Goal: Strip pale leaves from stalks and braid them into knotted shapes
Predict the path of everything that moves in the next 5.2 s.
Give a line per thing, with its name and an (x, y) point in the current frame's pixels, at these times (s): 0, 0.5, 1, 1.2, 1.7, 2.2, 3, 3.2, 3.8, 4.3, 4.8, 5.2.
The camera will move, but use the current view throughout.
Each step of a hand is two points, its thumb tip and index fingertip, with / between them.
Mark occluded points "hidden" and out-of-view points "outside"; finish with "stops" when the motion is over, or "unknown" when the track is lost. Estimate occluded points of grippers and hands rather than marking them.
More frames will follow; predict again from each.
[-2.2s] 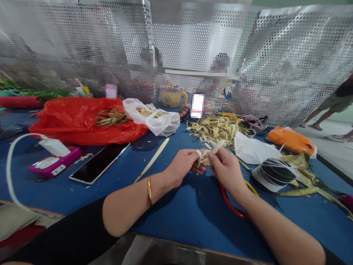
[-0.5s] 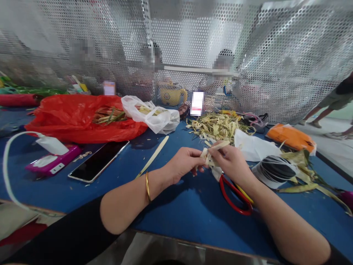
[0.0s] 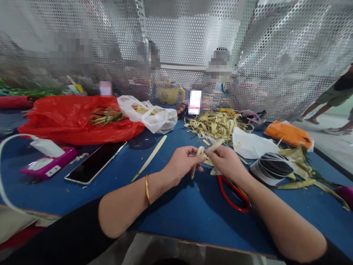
pale leaf braid: (202, 154) (201, 153) (202, 154) (203, 157) (203, 155) (202, 155) (202, 153) (203, 154) (203, 154) (205, 166) (209, 172) (212, 178)
left hand: (207, 159)/(204, 156) (205, 154)/(203, 155) (207, 158)/(205, 160) (208, 161)/(206, 165) (206, 159)/(206, 162) (208, 159)/(205, 162) (204, 157)/(204, 158) (205, 158)/(204, 159) (205, 160)/(204, 158) (206, 170)/(204, 146) (213, 179)/(200, 181) (213, 188)/(207, 192)
right hand: (206, 150)/(209, 160) (223, 149)/(216, 148) (218, 142)/(217, 147) (219, 139)/(216, 141) (214, 147)/(203, 144) (211, 152)/(201, 146) (205, 152)/(208, 155) (205, 152)/(208, 156) (207, 154)/(208, 152) (204, 157)/(207, 164) stops

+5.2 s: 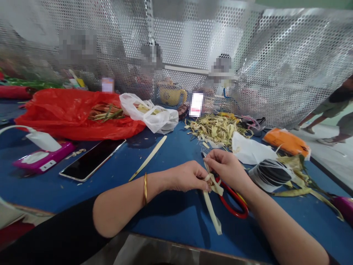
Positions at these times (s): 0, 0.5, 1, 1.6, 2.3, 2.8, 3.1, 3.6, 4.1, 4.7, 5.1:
pale leaf braid: (211, 181) (213, 187) (205, 163) (206, 164) (198, 152) (197, 154) (196, 151) (198, 153) (204, 163) (206, 177) (203, 159)
left hand: (212, 191)/(205, 196) (214, 198)/(219, 202) (213, 165)/(212, 176) (210, 166)/(207, 176) (207, 157)/(203, 157) (205, 153)/(202, 155) (201, 150)/(199, 151) (205, 152)/(198, 156) (211, 160)/(204, 171) (214, 174)/(209, 183) (206, 153)/(202, 164)
right hand: (204, 159)/(209, 166) (214, 146)/(216, 154) (215, 142)/(215, 149) (212, 147)/(219, 157) (200, 166)/(197, 168) (193, 179)/(189, 180) (203, 159)/(200, 149) (203, 161)/(208, 172) (206, 154)/(206, 161) (206, 152)/(210, 160) (206, 149)/(207, 162)

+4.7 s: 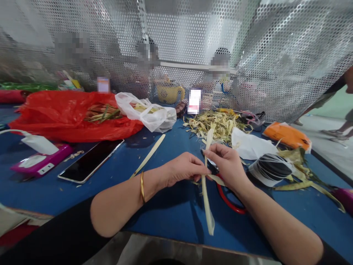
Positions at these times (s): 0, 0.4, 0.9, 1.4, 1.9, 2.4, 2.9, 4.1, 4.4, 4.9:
pale leaf braid: (205, 174) (201, 156) (205, 162) (198, 152) (199, 154) (199, 153) (197, 150) (202, 159) (203, 163) (205, 170)
left hand: (213, 171)/(208, 180) (204, 150)/(201, 161) (208, 160)/(206, 169) (202, 146)/(201, 158) (207, 154)/(203, 154) (206, 151)/(202, 153) (202, 149)/(200, 151) (207, 155)/(205, 165) (211, 165)/(207, 173) (209, 171)/(210, 177)
right hand: (205, 149)/(209, 157) (205, 146)/(206, 159) (209, 141)/(207, 155) (231, 138)/(227, 140) (196, 168)/(198, 173) (195, 175)/(193, 175) (200, 156)/(206, 166) (220, 139)/(222, 134) (202, 151)/(203, 161) (203, 151)/(208, 159)

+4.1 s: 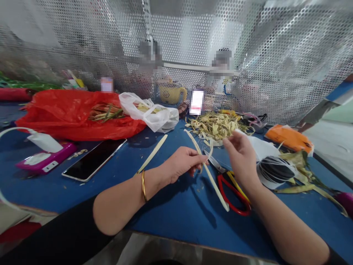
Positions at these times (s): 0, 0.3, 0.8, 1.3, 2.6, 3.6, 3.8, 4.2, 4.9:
pale leaf braid: (205, 160) (206, 164) (208, 171) (206, 169) (193, 151) (202, 154) (204, 156) stops
left hand: (210, 157)/(207, 166) (214, 166)/(209, 174) (212, 173)/(213, 178) (209, 173)/(209, 179) (196, 144)/(204, 151) (205, 146)/(208, 156) (204, 149)/(207, 158) (204, 156)/(207, 155) (207, 156)/(210, 155)
right hand: (223, 140)/(225, 136) (205, 152)/(205, 162) (206, 152)/(211, 160) (209, 150)/(212, 156) (200, 164)/(197, 163) (211, 153)/(209, 156) (208, 152)/(210, 158) (208, 152)/(211, 158) (209, 150)/(213, 158)

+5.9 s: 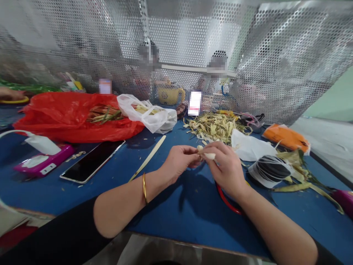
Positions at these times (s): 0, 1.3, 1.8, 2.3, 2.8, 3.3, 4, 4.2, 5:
pale leaf braid: (201, 152) (203, 154) (202, 155) (196, 149) (200, 153) (201, 154) (201, 156) (201, 157) (210, 177)
left hand: (205, 156)/(202, 155) (211, 162)/(204, 159) (206, 161)/(204, 158) (197, 152)/(193, 148) (200, 157)/(199, 154) (201, 159)/(198, 155) (202, 159)/(196, 153) (203, 160)/(196, 154) (213, 183)/(207, 186)
right hand: (206, 154)/(200, 156) (202, 154)/(205, 162) (204, 153)/(207, 162) (205, 153)/(204, 154) (210, 149)/(206, 153) (208, 148)/(205, 153) (206, 151)/(206, 155) (205, 152)/(206, 152) (204, 152)/(210, 160)

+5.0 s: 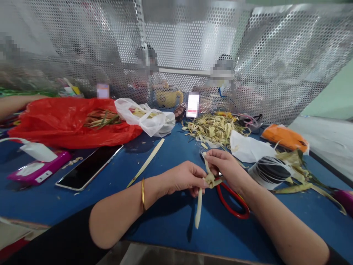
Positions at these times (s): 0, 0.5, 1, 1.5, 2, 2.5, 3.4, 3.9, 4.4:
pale leaf braid: (209, 180) (206, 173) (206, 166) (202, 159) (194, 155) (197, 153) (197, 152) (201, 157) (202, 163)
left hand: (212, 187)/(207, 190) (215, 176)/(211, 183) (211, 170)/(211, 177) (207, 163)/(201, 171) (205, 155)/(197, 164) (205, 153)/(203, 156) (201, 148)/(198, 154) (206, 153)/(198, 162) (206, 165)/(204, 170)
right hand: (203, 155)/(209, 162) (207, 149)/(210, 155) (211, 145)/(211, 150) (204, 152)/(208, 161) (195, 175)/(187, 174) (195, 170)/(194, 176) (204, 156)/(204, 159) (205, 149)/(205, 160) (210, 147)/(212, 157)

